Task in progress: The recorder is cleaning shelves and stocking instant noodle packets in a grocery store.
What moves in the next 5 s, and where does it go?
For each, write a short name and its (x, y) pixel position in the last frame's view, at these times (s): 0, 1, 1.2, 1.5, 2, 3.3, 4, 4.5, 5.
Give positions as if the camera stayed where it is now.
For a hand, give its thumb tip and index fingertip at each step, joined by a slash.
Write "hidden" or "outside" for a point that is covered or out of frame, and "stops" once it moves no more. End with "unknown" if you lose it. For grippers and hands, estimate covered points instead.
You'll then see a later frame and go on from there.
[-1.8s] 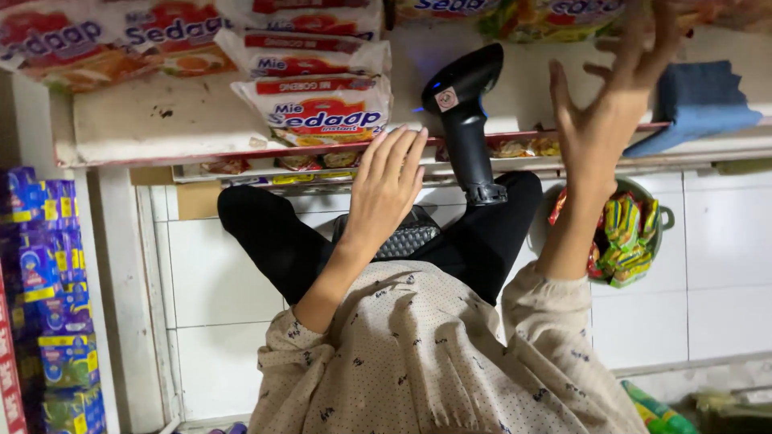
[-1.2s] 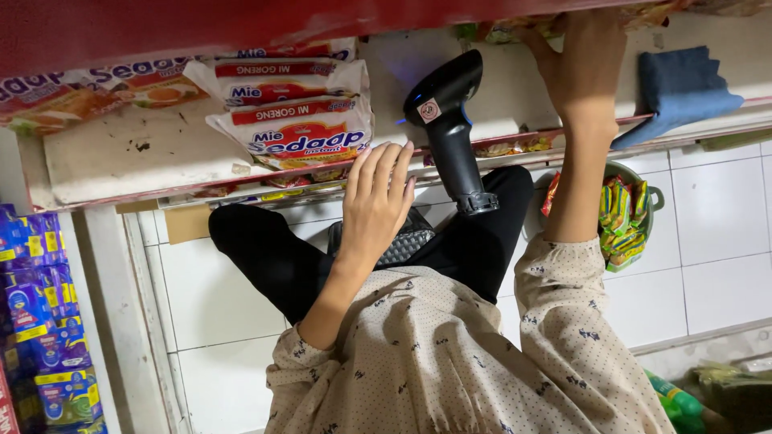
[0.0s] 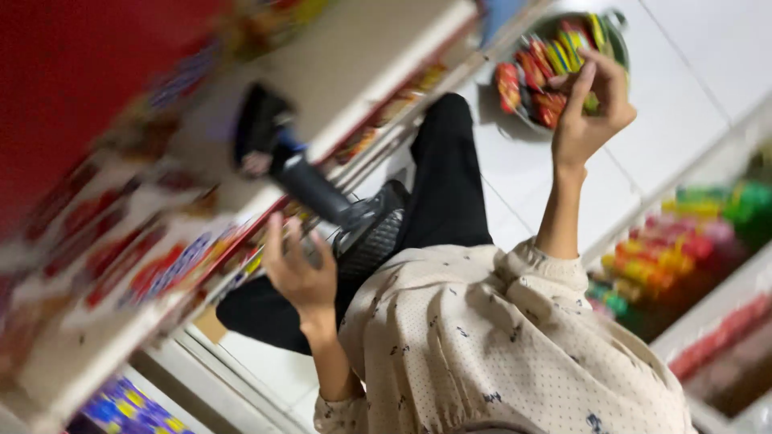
black barcode scanner: (289, 166) (289, 166) (289, 166) (289, 166) (289, 166) (289, 166) (299, 155) (260, 186) (306, 250)
blue cleaning cloth: (497, 17) (497, 17) (497, 17) (497, 17) (497, 17) (497, 17) outside (524, 56) (497, 72)
green basin of snack packets: (561, 75) (543, 127) (537, 123) (529, 113) (523, 128) stops
left hand: (317, 231)/(302, 217) (374, 213)/(364, 203) (377, 211)/(367, 204) (373, 207)/(362, 201) (375, 203)/(367, 198) (383, 195)/(379, 188) (314, 200)/(343, 177) (321, 193)/(331, 179) (352, 255)/(339, 241)
right hand: (590, 61)/(584, 51) (492, 178)/(498, 162) (496, 171)/(497, 160) (492, 168)/(497, 147) (479, 186)/(489, 166) (601, 110)/(587, 113) outside (555, 77)/(590, 1) (538, 84)/(571, 8)

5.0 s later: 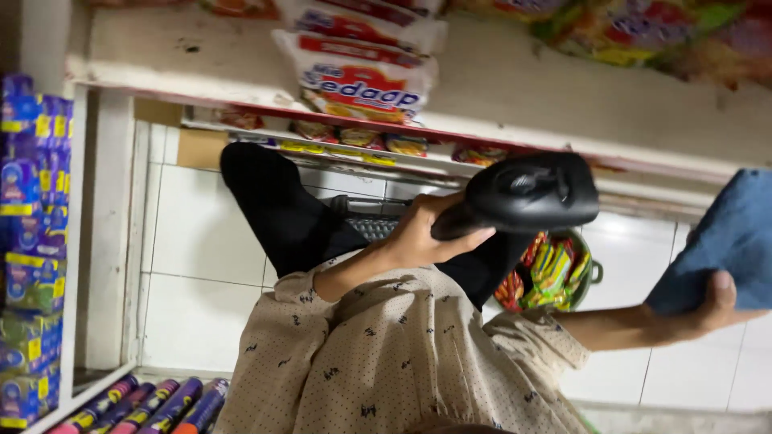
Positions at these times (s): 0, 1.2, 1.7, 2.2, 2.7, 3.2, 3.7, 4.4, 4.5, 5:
black barcode scanner: (513, 199) (127, 230) (101, 144) (106, 136) (111, 142) (108, 142) (109, 144) (183, 193) (199, 190) (396, 192)
blue cleaning cloth: (724, 247) (149, 57) (133, 76) (248, 81) (160, 92) (268, 101) (273, 85) (622, 135) (596, 82) (588, 102)
left hand: (485, 236)/(486, 216) (188, 207)/(185, 200) (176, 139)/(137, 122) (182, 137)/(132, 115) (190, 143)/(168, 132) (189, 144)/(144, 125) (183, 143)/(124, 125) (241, 143)/(233, 158) (264, 140)/(260, 156) (371, 208)/(370, 175)
right hand: (717, 283)/outside (233, 95)/(147, 26) (166, 109)/(148, 79) (247, 110)/(245, 76) (163, 113)/(154, 85) (260, 124)/(275, 98) (259, 119)/(271, 105) (579, 138)/(605, 112) (558, 120)/(609, 79) (604, 145)/(630, 102)

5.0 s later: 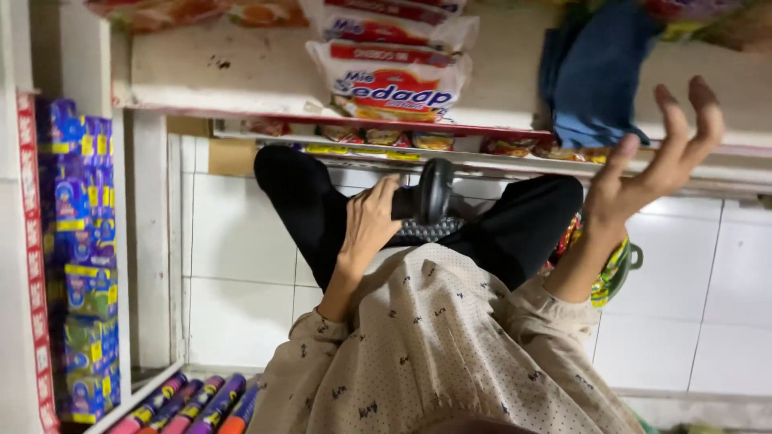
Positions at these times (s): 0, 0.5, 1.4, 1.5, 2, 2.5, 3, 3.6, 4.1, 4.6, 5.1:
black barcode scanner: (422, 197) (359, 163) outside outside (760, 191) outside stops
white Mie Sedaap goreng noodle packet: (390, 83) (390, 83) (390, 83) (390, 83) (390, 83) (390, 83) (390, 83) (402, 129) (477, 20) outside outside
left hand: (394, 212)/(393, 180) (364, 192)/(344, 175) (530, 271)/(541, 258) (508, 261)/(516, 249) (479, 228)/(484, 217) (404, 218)/(401, 196) (323, 126)/(291, 93) (357, 149)/(334, 111) (386, 64)/(373, 17) outside outside
right hand: (634, 142)/(657, 98) (678, 206)/(687, 184) (721, 222)/(682, 207) (732, 203)/(696, 194) (710, 180)/(709, 177) (748, 228)/(744, 223) (501, 160)/(521, 124) (453, 149)/(491, 107) (542, 66)/(576, 24) outside outside

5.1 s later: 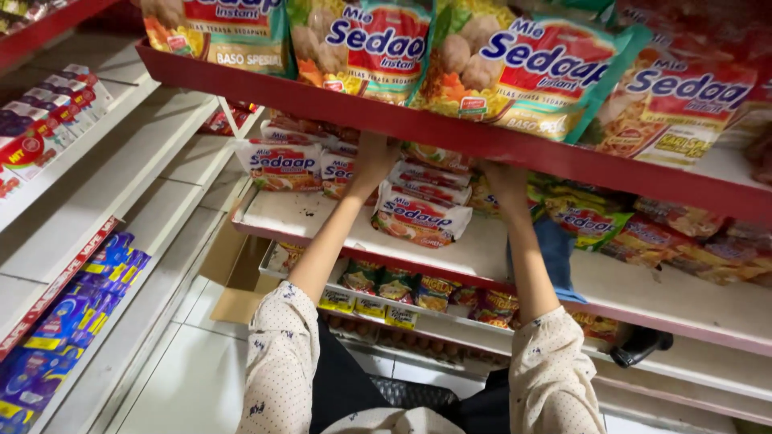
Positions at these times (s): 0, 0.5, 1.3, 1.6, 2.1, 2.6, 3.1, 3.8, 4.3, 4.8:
blue cleaning cloth: (552, 256) (552, 256) (552, 256) (552, 256) (552, 256) (552, 256) (485, 276) (482, 295) (397, 282) (442, 304)
white Mie Sedaap goreng noodle packet: (420, 218) (420, 218) (420, 218) (409, 245) (343, 177) (337, 163) hidden hidden hidden hidden
left hand: (401, 135)/(399, 119) (397, 139)/(396, 130) (381, 220)/(362, 211) (380, 257)/(358, 252) (311, 169)/(304, 154) (308, 148)/(304, 134) (327, 238)/(304, 213) (321, 278)/(317, 265) (339, 293)/(330, 271) (435, 320)/(446, 301)
right hand: (479, 155)/(487, 145) (474, 156)/(483, 148) (474, 248)/(478, 231) (446, 268)/(455, 256) (386, 174)/(395, 178) (376, 168)/(383, 161) (484, 305)/(513, 278) (507, 320)/(503, 300) (413, 317)/(404, 310) (451, 336)/(454, 309)

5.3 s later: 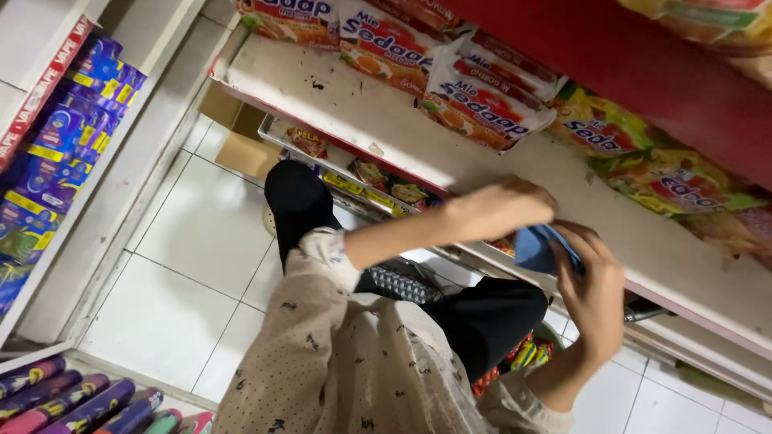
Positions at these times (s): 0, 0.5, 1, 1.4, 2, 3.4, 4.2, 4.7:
blue cleaning cloth: (543, 248) (356, 157) (419, 181) (397, 164) (277, 102) (426, 168) (590, 264) (607, 326)
left hand: (534, 217)/(534, 216) (333, 152)/(358, 144) (405, 150)/(423, 138) (384, 129)/(397, 125) (253, 96)/(264, 82) (404, 177)/(414, 165) (571, 258)/(582, 242) (607, 325)/(618, 282)
right hand: (554, 249)/(553, 225) (366, 175)/(367, 142) (446, 175)/(432, 140) (419, 168)/(407, 136) (276, 111)/(287, 85) (427, 181)/(434, 171) (592, 261)/(592, 260) (627, 328)/(610, 324)

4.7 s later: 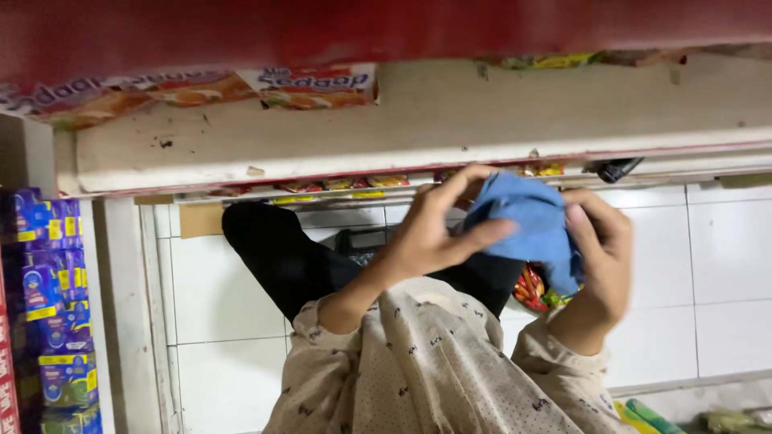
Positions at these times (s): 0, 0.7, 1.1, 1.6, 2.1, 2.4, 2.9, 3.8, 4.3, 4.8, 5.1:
blue cleaning cloth: (527, 225) (437, 213) (444, 223) (429, 221) (439, 252) (430, 214) (435, 227) (438, 203) (461, 218) (482, 214) (483, 214)
left hand: (513, 231)/(511, 179) (452, 223)/(438, 200) (440, 221)/(426, 175) (444, 246)/(427, 224) (435, 237)/(436, 224) (413, 210)/(411, 203) (421, 213)/(417, 199) (430, 237)/(438, 220) (424, 236)/(413, 217) (393, 223)/(415, 218) (414, 232)/(415, 217)
right hand: (566, 209)/(553, 212) (445, 239)/(481, 187) (474, 213)/(487, 197) (456, 229)/(463, 218) (448, 233)/(460, 217) (451, 237)/(457, 224) (447, 255)/(441, 248) (446, 229)/(448, 216) (490, 206)/(503, 208) (540, 199)/(562, 204) (542, 202)/(564, 206)

